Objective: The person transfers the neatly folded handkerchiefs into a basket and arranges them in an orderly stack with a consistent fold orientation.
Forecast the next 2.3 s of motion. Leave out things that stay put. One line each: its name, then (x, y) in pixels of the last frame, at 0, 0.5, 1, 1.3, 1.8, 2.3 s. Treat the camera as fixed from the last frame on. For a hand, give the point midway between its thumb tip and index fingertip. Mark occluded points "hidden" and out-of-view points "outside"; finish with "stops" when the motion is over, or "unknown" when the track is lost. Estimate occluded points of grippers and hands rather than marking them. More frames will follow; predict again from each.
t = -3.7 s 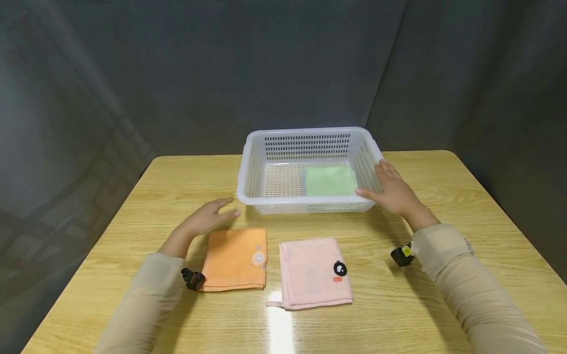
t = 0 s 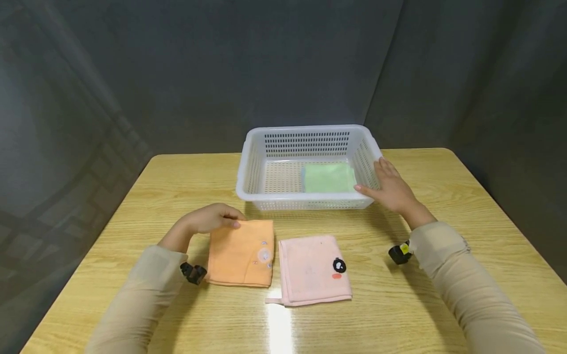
orange folded handkerchief: (241, 253) (243, 247) (248, 239) (249, 235) (253, 223) hidden
left hand: (245, 225) (246, 222) (250, 217) (251, 212) (252, 201) unknown

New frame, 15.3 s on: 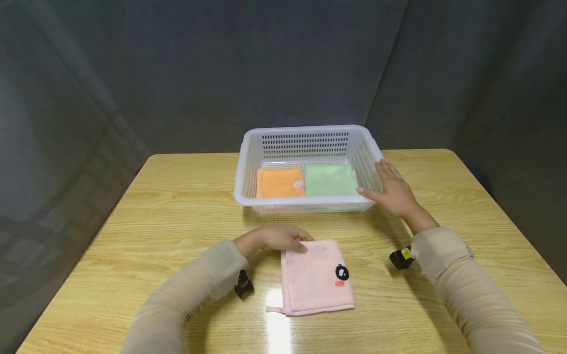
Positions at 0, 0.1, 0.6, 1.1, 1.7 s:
pink folded handkerchief with bear patch: (317, 277) (317, 277) (313, 274) (307, 256) hidden
left hand: (315, 251) (316, 251) (315, 247) (312, 236) unknown

